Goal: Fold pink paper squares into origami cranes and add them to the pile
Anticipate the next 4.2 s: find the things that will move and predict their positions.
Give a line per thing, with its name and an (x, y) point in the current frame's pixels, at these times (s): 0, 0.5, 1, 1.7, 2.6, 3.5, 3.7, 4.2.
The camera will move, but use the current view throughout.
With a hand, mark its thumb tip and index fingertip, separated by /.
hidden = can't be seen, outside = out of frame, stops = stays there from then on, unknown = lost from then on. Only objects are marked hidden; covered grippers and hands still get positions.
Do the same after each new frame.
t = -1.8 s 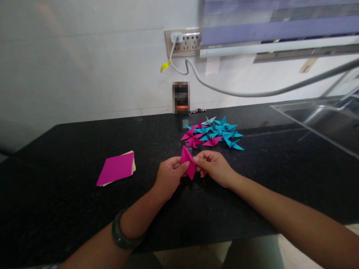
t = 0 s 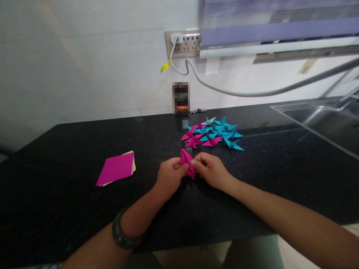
partly folded pink origami paper: (188, 163) (189, 165) (191, 174) (190, 160) stops
left hand: (192, 164)/(192, 165) (193, 162)/(193, 164) (192, 162)/(190, 166) (191, 163)/(188, 162) (193, 162)/(193, 172) (194, 164)/(192, 174) (192, 163)/(192, 173) (198, 169)/(198, 175)
right hand: (191, 162)/(196, 168) (191, 162)/(195, 163) (190, 167)/(196, 173) (194, 162)/(193, 150) (192, 161)/(195, 161) (199, 152)/(200, 164) (197, 154)/(197, 161) (190, 165)/(192, 162)

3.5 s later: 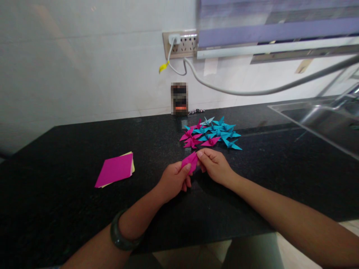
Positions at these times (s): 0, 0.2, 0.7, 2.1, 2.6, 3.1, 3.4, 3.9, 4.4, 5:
left hand: (193, 164)/(191, 174) (191, 163)/(191, 173) (197, 169)/(197, 175) (195, 171)/(193, 181) (187, 159)/(185, 170) (188, 160)/(185, 171) (192, 164)/(192, 163) (184, 157)/(184, 162) (185, 158)/(185, 161) (193, 166)/(193, 165)
right hand: (197, 152)/(199, 164) (195, 154)/(196, 161) (189, 166)/(191, 162) (188, 167)/(194, 168) (195, 153)/(200, 166) (190, 166)/(193, 167) (190, 164)/(195, 168) (189, 167)/(192, 171) (190, 166)/(195, 176) (195, 163)/(195, 165)

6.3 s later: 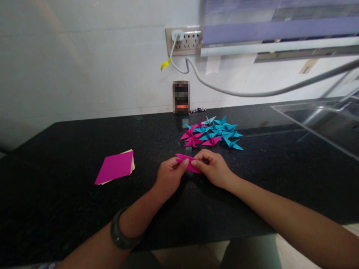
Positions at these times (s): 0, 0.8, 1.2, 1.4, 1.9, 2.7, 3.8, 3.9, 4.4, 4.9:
left hand: (189, 161)/(191, 163) (190, 160)/(189, 165) (192, 161)/(191, 164) (192, 162)/(192, 166) (192, 161)/(193, 166) (192, 161)/(191, 164) (193, 164)/(191, 159) (193, 164)/(192, 159) (192, 164)/(187, 153) (187, 159)/(188, 158)
right hand: (192, 162)/(195, 165) (192, 164)/(195, 171) (191, 166)/(193, 168) (190, 168)/(192, 169) (194, 161)/(191, 158) (191, 170)/(188, 173) (192, 162)/(194, 147) (191, 165)/(192, 149) (192, 165)/(193, 153) (194, 166)/(187, 165)

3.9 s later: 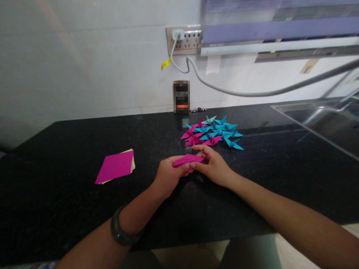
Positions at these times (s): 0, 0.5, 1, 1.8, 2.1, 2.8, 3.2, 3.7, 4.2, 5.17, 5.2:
partly folded pink origami paper: (188, 160) (189, 161) (187, 162) (192, 166) (193, 170) (192, 171) (192, 170) (192, 169) (191, 170) (189, 166) (189, 165)
left hand: (193, 164)/(192, 159) (192, 163)/(187, 153) (187, 159)/(188, 158) (193, 164)/(191, 164) (194, 167)/(193, 166) (193, 164)/(193, 166) (194, 164)/(193, 167) (190, 165)/(192, 168) (190, 165)/(191, 167) (191, 161)/(191, 162) (191, 160)/(191, 163)
right hand: (191, 164)/(192, 149) (192, 165)/(193, 153) (194, 166)/(187, 165) (194, 163)/(193, 162) (197, 164)/(193, 165) (201, 165)/(192, 168) (200, 166)/(193, 168) (193, 166)/(192, 166) (193, 165)/(193, 168) (193, 162)/(192, 159) (194, 162)/(191, 157)

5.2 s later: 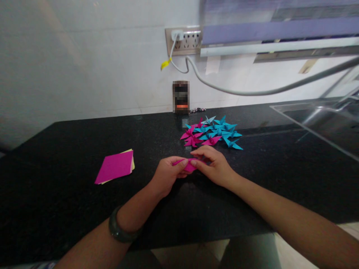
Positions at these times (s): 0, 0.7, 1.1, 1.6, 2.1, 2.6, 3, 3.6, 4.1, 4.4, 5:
partly folded pink origami paper: (188, 165) (185, 162) (188, 161) (190, 156) (188, 157) (189, 165) (187, 161) (188, 160) (188, 161) (187, 160) (188, 157)
left hand: (190, 160)/(190, 162) (189, 159)/(188, 156) (192, 164)/(188, 156) (193, 163)/(190, 157) (191, 162)/(189, 166) (189, 167)/(185, 173) (189, 159)/(187, 163) (189, 160)/(187, 164) (189, 160)/(187, 163) (190, 161)/(187, 163) (191, 164)/(191, 167)
right hand: (193, 162)/(191, 157) (193, 166)/(190, 171) (193, 164)/(191, 158) (193, 161)/(194, 147) (188, 169)/(190, 162) (192, 164)/(195, 170) (192, 162)/(191, 167) (191, 161)/(188, 164) (192, 161)/(191, 160) (192, 163)/(192, 164) (195, 163)/(192, 167)

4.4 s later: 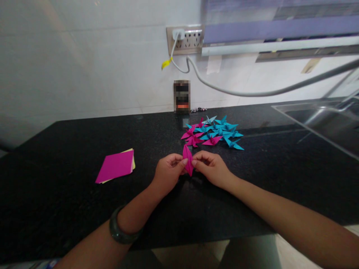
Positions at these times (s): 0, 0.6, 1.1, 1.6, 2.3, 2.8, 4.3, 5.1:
left hand: (190, 161)/(187, 163) (191, 163)/(191, 167) (191, 165)/(192, 167) (190, 165)/(192, 168) (190, 165)/(191, 169) (188, 166)/(192, 167) (185, 160)/(187, 158) (192, 166)/(189, 164)

